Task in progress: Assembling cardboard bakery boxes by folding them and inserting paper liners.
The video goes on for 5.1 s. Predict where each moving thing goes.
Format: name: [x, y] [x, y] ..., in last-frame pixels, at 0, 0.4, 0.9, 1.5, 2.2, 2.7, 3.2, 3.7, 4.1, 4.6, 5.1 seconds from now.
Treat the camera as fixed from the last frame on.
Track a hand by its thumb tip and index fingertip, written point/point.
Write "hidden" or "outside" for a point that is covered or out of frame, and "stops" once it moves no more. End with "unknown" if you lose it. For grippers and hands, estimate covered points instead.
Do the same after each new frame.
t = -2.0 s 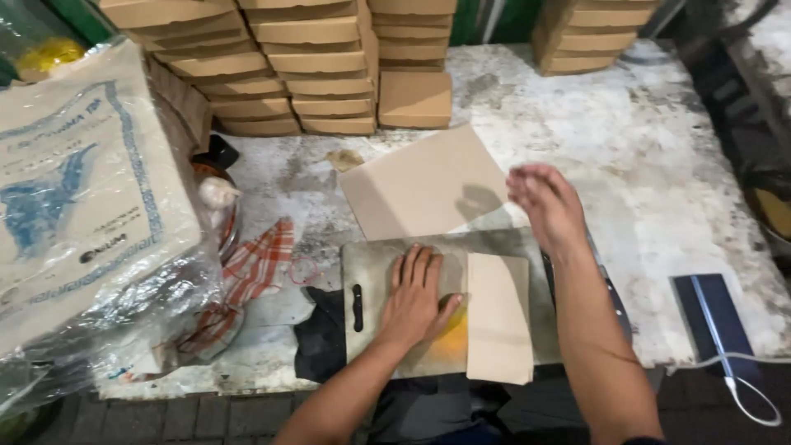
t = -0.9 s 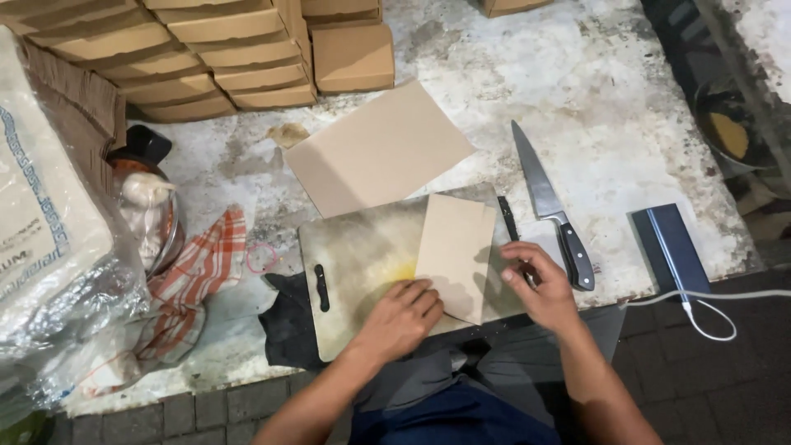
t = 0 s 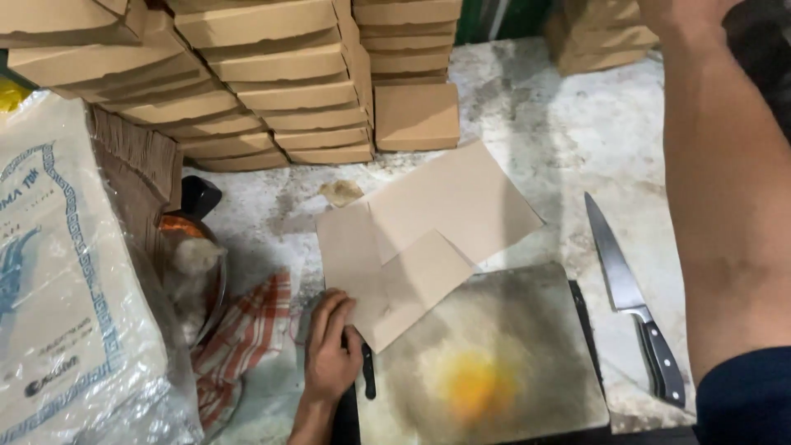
small brown paper liner: [351, 262] [350, 264] [350, 264] [350, 264] [350, 264] [351, 264] [343, 259] [553, 361] [556, 359] [535, 356] [518, 351]
brown cardboard bakery box: hidden hidden [567, 190] [559, 366] [531, 327] [522, 320] [522, 320] [520, 301] [530, 314] [530, 325] [523, 317]
left hand: [345, 323]/[354, 302] [344, 321]/[353, 302] [341, 357]/[351, 328] [532, 422]/[523, 362] [476, 268]/[458, 258] [376, 311]/[322, 293] [323, 302]/[309, 279] [554, 421]/[560, 409] [543, 417]/[540, 409] [536, 435]/[514, 412] [526, 426]/[498, 403]
right hand: outside outside [547, 258]/[579, 214] [568, 417]/[633, 393] [572, 394]/[599, 368] [569, 395]/[595, 371] [572, 397]/[595, 372] [571, 393]/[601, 366] [590, 398]/[640, 371] [577, 411]/[580, 377] [551, 393]/[571, 357]

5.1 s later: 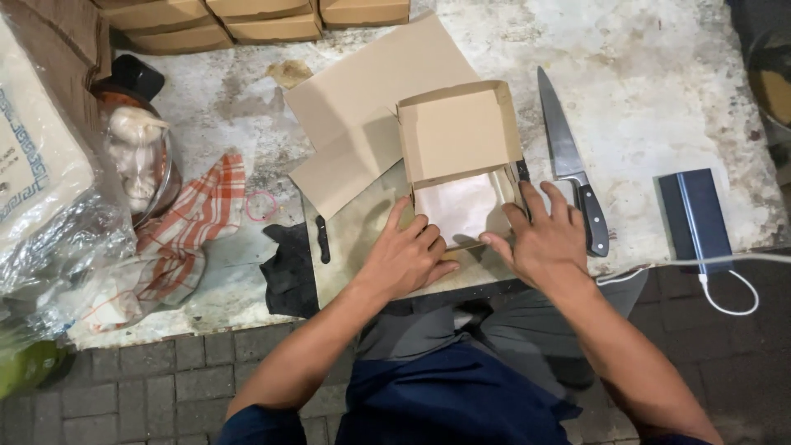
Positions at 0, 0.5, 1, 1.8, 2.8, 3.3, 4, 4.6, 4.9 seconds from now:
small brown paper liner: [460, 208] [463, 209] [470, 228] hidden hidden hidden hidden hidden hidden
brown cardboard bakery box: [461, 167] [461, 169] [481, 206] [463, 213] outside outside stops
brown cardboard bakery box: hidden hidden hidden hidden hidden outside [539, 74] [494, 200] [495, 182]
left hand: [459, 261]/[436, 245] [413, 167]/[382, 147] [413, 203]/[435, 185] [439, 256]/[443, 234] [372, 242]/[342, 208] [371, 234]/[349, 210] [390, 247]/[358, 210] [475, 251]/[482, 220] [459, 145]/[457, 136]
right hand: [485, 236]/[508, 210] [496, 254]/[546, 200] [498, 246]/[549, 205] [521, 233]/[518, 217] outside outside [518, 143]/[529, 109] [521, 252]/[577, 214] [515, 233]/[547, 206]

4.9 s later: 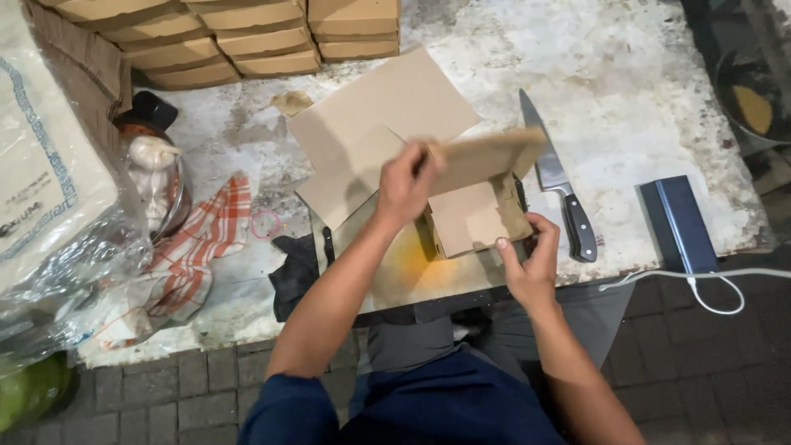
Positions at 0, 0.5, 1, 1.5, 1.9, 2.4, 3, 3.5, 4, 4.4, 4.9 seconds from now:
small brown paper liner: [347, 180] [324, 190] [348, 160] [488, 193] [475, 212] [471, 214] [477, 217] [474, 217] hidden hidden hidden
brown cardboard bakery box: [480, 192] [478, 177] [471, 179] [464, 157] [466, 170] [466, 175] [466, 177] [473, 188] [476, 217] [478, 217] [465, 114]
left hand: [442, 158]/[441, 150] [379, 141]/[353, 130] [325, 171]/[317, 153] [464, 237]/[471, 226] [458, 249]/[462, 241] [464, 268]/[458, 246] [453, 229]/[437, 204] [419, 188]/[414, 149] [430, 252]/[450, 230] [443, 258]/[426, 212] [392, 259]/[350, 211]
right hand: [502, 240]/[531, 213] [497, 246]/[530, 225] [494, 246]/[526, 222] [502, 247]/[537, 223] [510, 249]/[515, 220] [492, 241]/[511, 228] [508, 244]/[520, 209] [510, 247]/[566, 209] [529, 251]/[572, 214] [529, 246]/[538, 220] [497, 138]/[503, 134]

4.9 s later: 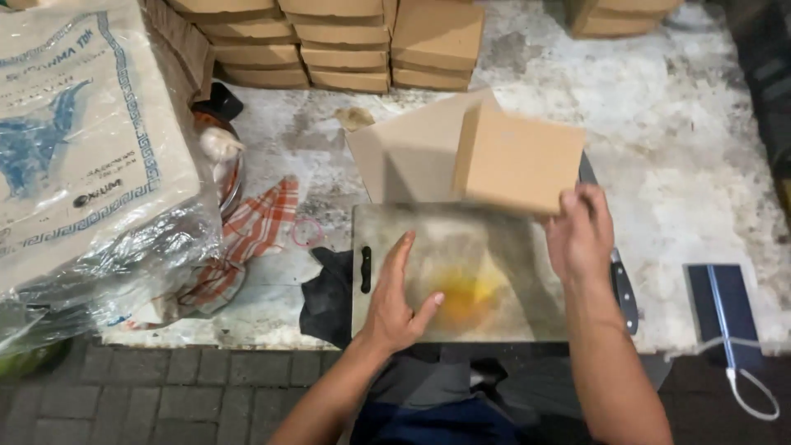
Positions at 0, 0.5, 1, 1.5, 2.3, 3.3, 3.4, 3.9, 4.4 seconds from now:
large brown paper sheet: [412, 155] [412, 155] [412, 155] [412, 155] [412, 155] [448, 143] [444, 143] [449, 140] [445, 147]
brown cardboard bakery box: [519, 161] [449, 21] [435, 40] stops
brown cardboard bakery box: [633, 4] [633, 4] outside outside [546, 270] [537, 233] [537, 233] [539, 230] [591, 202]
left hand: [442, 295]/[409, 239] [407, 314]/[392, 288] [400, 314]/[393, 310] [406, 313]/[393, 299] [486, 317]/[504, 274] [433, 154]/[405, 133] [419, 165]/[376, 128] [406, 140]/[396, 97] [405, 148]/[361, 108]
right hand: [564, 194]/[570, 192] [504, 13]/[495, 31] outside [608, 1]/outside [541, 332]/[572, 315] [551, 308]/[577, 288] [550, 308]/[576, 288] [541, 308]/[575, 285] [578, 280]/[588, 275]

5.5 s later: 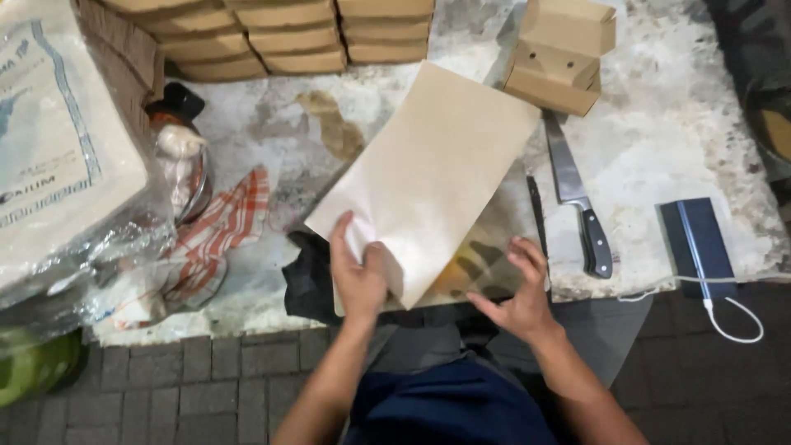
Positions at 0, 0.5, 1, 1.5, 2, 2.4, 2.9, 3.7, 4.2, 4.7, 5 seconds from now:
large brown paper sheet: [423, 179] [468, 238] [461, 261] [454, 222] [452, 225] stops
left hand: [375, 248]/[344, 216] [442, 343]/[452, 302] [432, 360]/[431, 290] [418, 273]/[405, 268] [419, 275]/[408, 234] [420, 278]/[414, 241] [418, 282]/[416, 239] [419, 283]/[413, 238] [419, 286]/[414, 240] [427, 292]/[458, 245] [445, 295]/[463, 279]
right hand: [467, 294]/[509, 250] [512, 295]/[539, 268] [525, 277]/[517, 274] [522, 255]/[523, 257] [515, 261]/[523, 263] [525, 273]/[532, 277] [513, 278]/[519, 248] [426, 313]/[430, 259] [487, 319]/[488, 270] [464, 328]/[477, 277] [454, 316]/[464, 273]

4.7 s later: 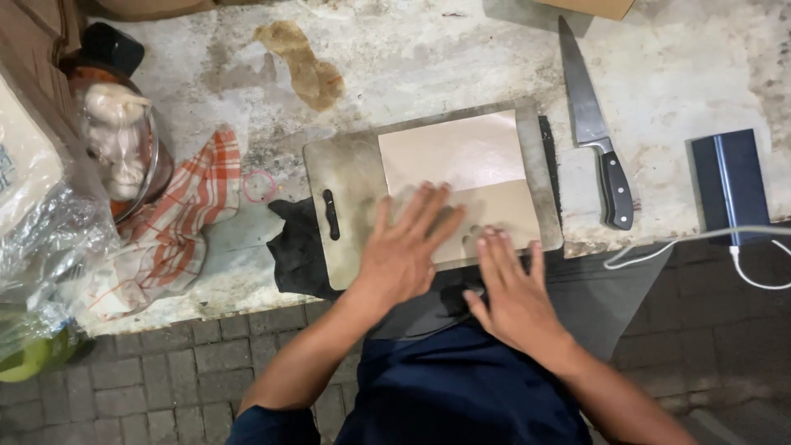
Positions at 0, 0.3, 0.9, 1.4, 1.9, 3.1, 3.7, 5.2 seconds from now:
large brown paper sheet: [457, 188] [456, 183] [456, 191] [456, 194] [448, 187] [437, 170] [438, 166] [451, 170]
black-handled chef's knife: [595, 135] [595, 135] [595, 135] [595, 135] [590, 155] [490, 288] [478, 289] [537, 328]
left hand: [427, 258]/[459, 205] [447, 263]/[466, 243] [389, 291]/[407, 267] [440, 277]/[428, 232] [407, 190]/[397, 142] [403, 235]/[394, 225] [410, 212]/[394, 174] [480, 225]/[480, 215]
right hand: [468, 292]/[482, 238] [457, 281]/[466, 234] [522, 292]/[544, 240] [555, 228]/[605, 188] [601, 208]/[615, 185] [516, 351]/[505, 304] [501, 348]/[491, 308] [563, 383]/[553, 344]

